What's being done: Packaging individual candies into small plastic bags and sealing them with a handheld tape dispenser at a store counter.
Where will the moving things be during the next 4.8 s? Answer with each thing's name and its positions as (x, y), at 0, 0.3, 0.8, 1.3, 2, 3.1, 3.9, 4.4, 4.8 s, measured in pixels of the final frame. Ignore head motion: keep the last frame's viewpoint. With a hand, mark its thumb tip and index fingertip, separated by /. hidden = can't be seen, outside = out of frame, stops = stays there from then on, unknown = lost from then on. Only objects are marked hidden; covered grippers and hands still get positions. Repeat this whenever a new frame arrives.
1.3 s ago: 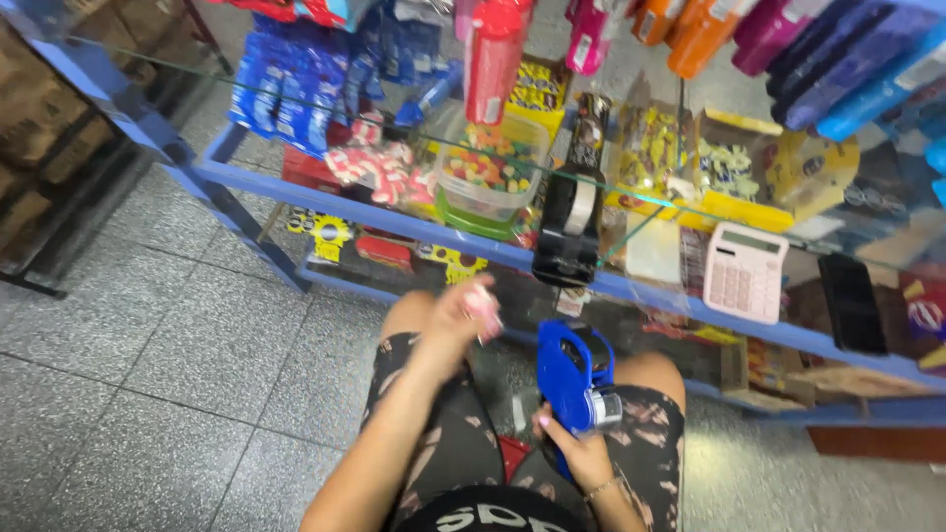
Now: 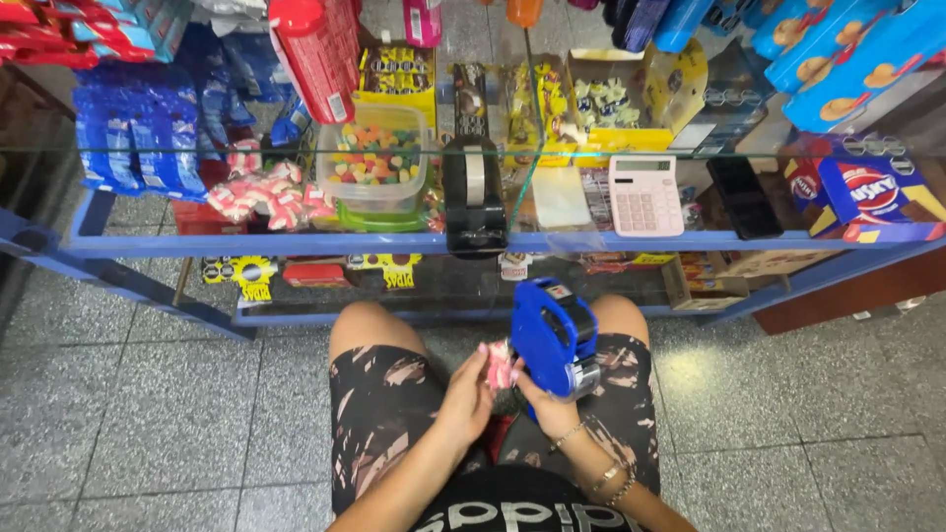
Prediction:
small bag of pink and white candies: (500, 365) (509, 348) (450, 315) (456, 303) (433, 305) hidden hidden hidden hidden
blue handheld label gun: (553, 337) (581, 329) (526, 354) (516, 361) (510, 361) (503, 354) (515, 351) (622, 370) (864, 277)
left hand: (487, 350)/(502, 343) (501, 342)/(504, 334) (438, 299)/(443, 293) (443, 294)/(452, 289) (413, 295)/(423, 283) (319, 177)/(257, 161) (330, 243)/(277, 225) (363, 281)/(324, 268) (366, 288)/(334, 273)
right hand: (515, 371)/(519, 362) (526, 353)/(529, 349) (497, 392)/(501, 382) (501, 400)/(505, 377) (503, 408)/(506, 397) (500, 399)/(501, 387) (509, 400)/(503, 390) (574, 390)/(588, 358) (795, 319)/(820, 318)

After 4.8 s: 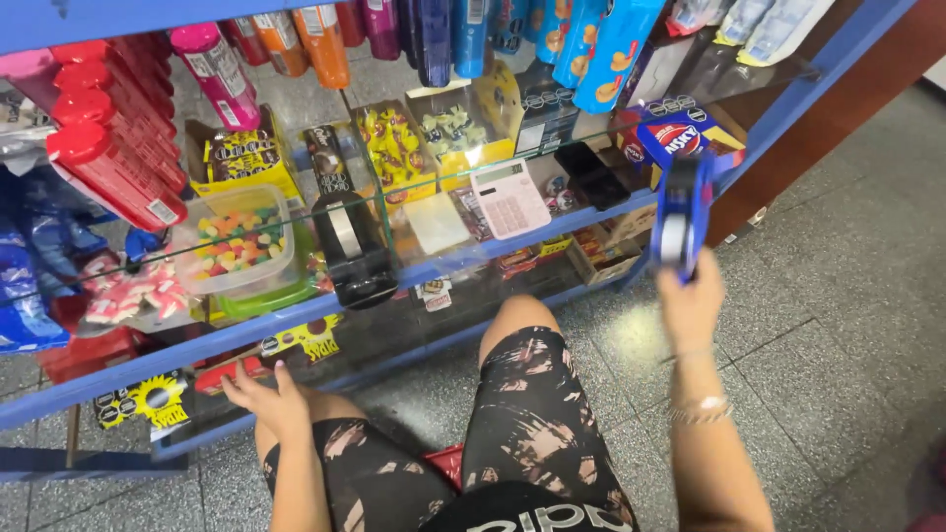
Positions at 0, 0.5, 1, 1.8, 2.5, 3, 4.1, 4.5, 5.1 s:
blue handheld label gun: (681, 211) (698, 66) (679, 68) hidden hidden hidden hidden hidden hidden
clear tub of colorful gummies with green lid underneath: (236, 244) (236, 244) (236, 244) (236, 244) (204, 260) (195, 256) stops
left hand: (280, 365)/(241, 362) (278, 374)/(252, 363) (281, 370)/(267, 356) (297, 318)/(282, 300) (256, 318)/(247, 323) (313, 313)/(293, 301) (312, 307)/(317, 277) (272, 305)/(283, 276) (282, 304)/(295, 282)
right hand: (649, 262)/(666, 254) (696, 114)/(743, 102) (688, 113)/(714, 87) (423, 391)/(417, 390) (432, 391)/(429, 391) (432, 389)/(428, 389) (434, 390)/(431, 389) (438, 388)/(434, 388) (473, 310)/(470, 299)

